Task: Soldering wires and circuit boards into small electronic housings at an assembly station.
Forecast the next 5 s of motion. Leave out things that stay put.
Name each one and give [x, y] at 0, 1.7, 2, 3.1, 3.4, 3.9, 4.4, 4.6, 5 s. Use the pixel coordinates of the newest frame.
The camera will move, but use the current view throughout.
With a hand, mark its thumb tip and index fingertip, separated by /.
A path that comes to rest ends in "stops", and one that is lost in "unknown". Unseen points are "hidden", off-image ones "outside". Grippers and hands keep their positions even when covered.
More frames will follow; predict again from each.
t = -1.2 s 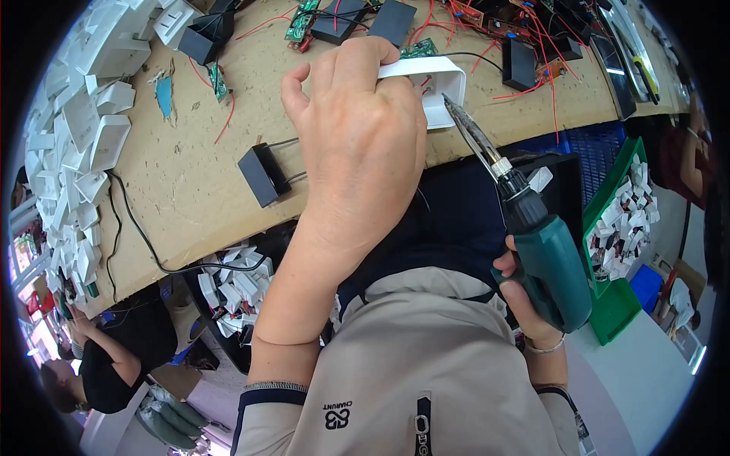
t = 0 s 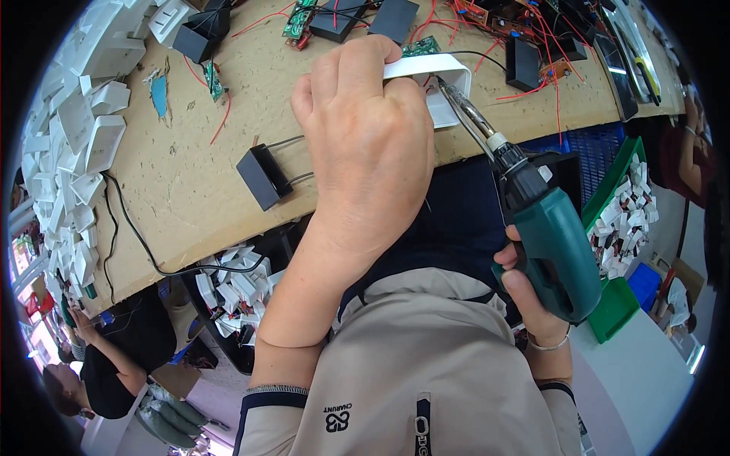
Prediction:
green soldering gun: [545, 230] [550, 227] [555, 229] [558, 247] [595, 250] [570, 247] [556, 225] [557, 225] [558, 219]
right hand: [504, 270]/[534, 214] [512, 273]/[547, 214] [514, 274]/[548, 218] [514, 291]/[547, 232] [551, 299]/[575, 236] [527, 297]/[557, 236] [511, 274]/[545, 219] [513, 274]/[545, 219] [517, 271]/[550, 213]

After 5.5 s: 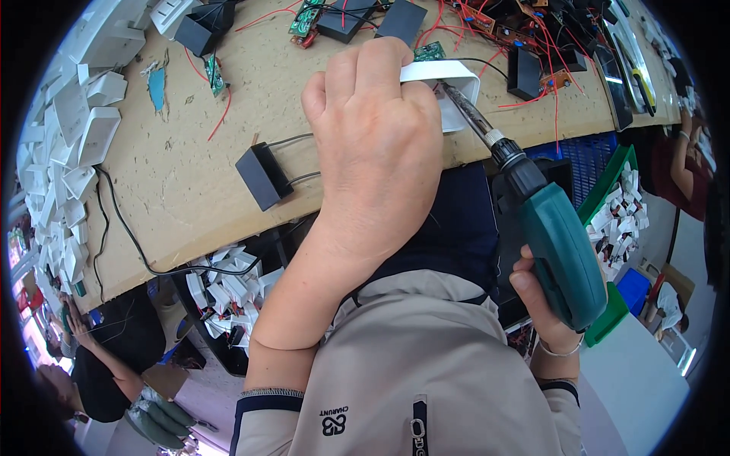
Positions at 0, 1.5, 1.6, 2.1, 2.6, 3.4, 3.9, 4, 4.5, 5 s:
green soldering gun: [553, 226] [583, 251] [584, 251] [585, 252] [579, 255] [591, 261] [580, 259] [574, 260] [557, 248] [556, 240]
white plastic housing: [438, 93] [433, 91] [433, 91] [428, 88] [428, 90] [422, 89] [424, 91] [423, 92] [433, 91] [432, 91]
left hand: [416, 103]/[410, 93] [411, 92]/[404, 84] [412, 91]/[405, 82] [414, 97]/[407, 90] [414, 96]/[406, 89] [433, 124]/[444, 118] [426, 106]/[419, 99] [423, 102]/[415, 96] [414, 94]/[410, 85] [412, 91]/[408, 81]
right hand: [511, 276]/[548, 216] [533, 300]/[557, 251] [533, 300]/[556, 250] [537, 300]/[554, 254] [530, 301]/[549, 260] [542, 300]/[554, 255] [534, 301]/[546, 258] [528, 301]/[541, 258] [509, 287]/[530, 250] [509, 282]/[534, 241]

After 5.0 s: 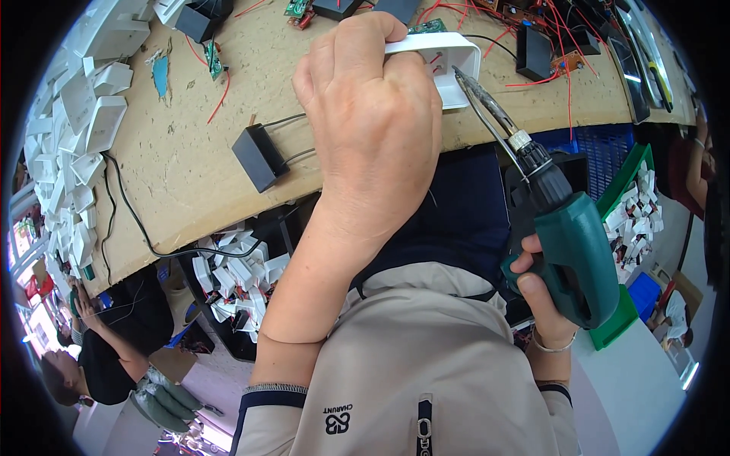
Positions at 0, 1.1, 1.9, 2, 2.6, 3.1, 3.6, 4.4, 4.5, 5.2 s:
green soldering gun: [568, 234] [604, 240] [596, 201] [600, 200] [606, 196] [625, 205] [628, 198] [625, 177] [625, 180] [624, 169]
white plastic housing: [433, 68] [31, 182] [218, 112] stops
black box with wired circuit board: [260, 157] [136, 200] [152, 184] stops
white plastic housing: [172, 8] [172, 8] [189, 5] [188, 6] [333, 83] [337, 49] [388, 49] stops
left hand: [412, 69]/[408, 60] [46, 181]/[44, 172] [184, 16]/[175, 6] [183, 19]/[174, 9] [321, 99]/[296, 67] [459, 71]/[429, 49] outside/[280, 2] unknown
right hand: [516, 276]/[544, 233] [549, 286]/[576, 228] [550, 251]/[571, 197] [554, 248]/[574, 196] [564, 246]/[577, 191] [584, 249]/[601, 194] [603, 242]/[603, 172] [625, 212]/[598, 147] [626, 212]/[599, 147] [623, 210]/[592, 130]

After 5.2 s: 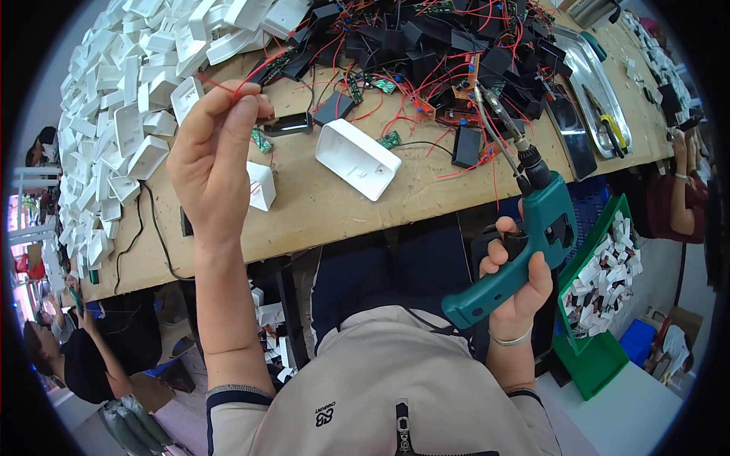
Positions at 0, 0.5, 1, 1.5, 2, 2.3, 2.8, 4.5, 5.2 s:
green soldering gun: [545, 222] [452, 187] [466, 185] [487, 198] [470, 186] [532, 226] [522, 276] [521, 243] [520, 244]
white plastic housing: [358, 160] [358, 160] [380, 177] [371, 183] [369, 183] [379, 182] [384, 179] [391, 177] [391, 176]
black box with wired circuit board: [287, 120] [259, 218] [266, 237] [281, 238] [284, 237] stops
left hand: [247, 105]/[252, 82] [238, 170]/[239, 145] [377, 217]/[383, 208] [387, 225]/[388, 214] [384, 214]/[386, 208] [374, 207]/[374, 206] [375, 193]/[374, 190] [373, 189]/[372, 184] [373, 190]/[375, 183]
right hand: [541, 255]/[520, 197] [432, 216]/[430, 160] [452, 213]/[446, 157] [468, 226]/[464, 166] [456, 209]/[450, 165] [510, 267]/[502, 206] [493, 321]/[503, 271] [490, 294]/[507, 248] [488, 295]/[512, 239]

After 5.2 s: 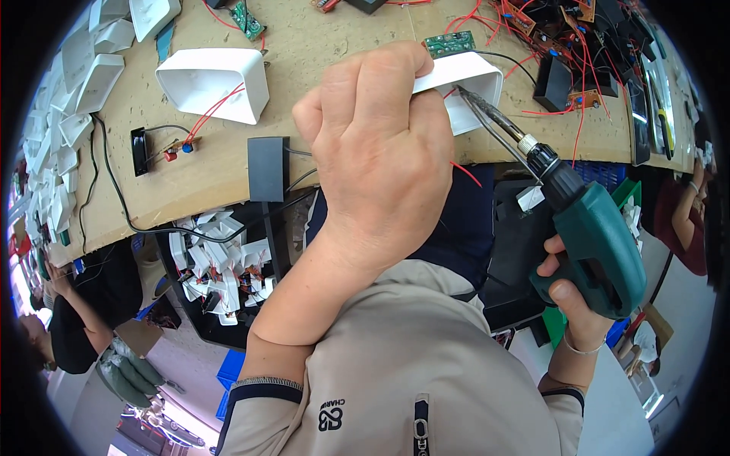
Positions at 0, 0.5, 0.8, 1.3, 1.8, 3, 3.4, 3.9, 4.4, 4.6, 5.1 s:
green soldering gun: [593, 228] [593, 231] [593, 230] [598, 248] [602, 252] hidden [607, 259] [606, 262] [585, 273] [572, 268] [566, 257]
white plastic housing: [452, 93] [452, 94] [452, 93] [450, 93] [446, 92] [439, 91] stops
left hand: [419, 108]/[427, 98] [420, 107]/[427, 98] [421, 108]/[428, 98] [421, 105]/[426, 98] [422, 106]/[424, 101] [431, 114]/[433, 109] [427, 113]/[427, 104] [434, 125]/[438, 112] [436, 161]/[442, 160] [436, 158]/[439, 162] [436, 154]/[434, 157]
right hand: [550, 284]/[577, 214] [550, 288]/[573, 217] [549, 288]/[572, 217] [554, 307]/[579, 232] [560, 308]/[579, 237] unknown

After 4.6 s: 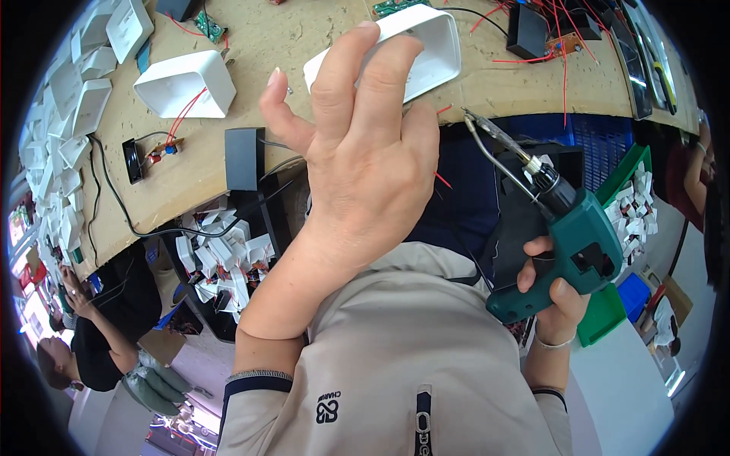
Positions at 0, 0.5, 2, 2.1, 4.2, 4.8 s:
green soldering gun: [579, 234] [572, 222] [615, 216] [615, 215] [594, 165] [596, 163]
white plastic housing: [399, 57] [399, 57] [400, 55] [399, 55] [410, 50] [414, 50]
left hand: [411, 126]/[413, 128] [410, 121]/[408, 125] [390, 74]/[392, 69] [390, 72]/[393, 67] [390, 54]/[384, 50] [393, 55]/[388, 51]
right hand: [558, 283]/[552, 223] [557, 268]/[545, 213] [578, 279]/[582, 200] [577, 277]/[582, 198] [556, 247]/[569, 160] [559, 240]/[574, 154]

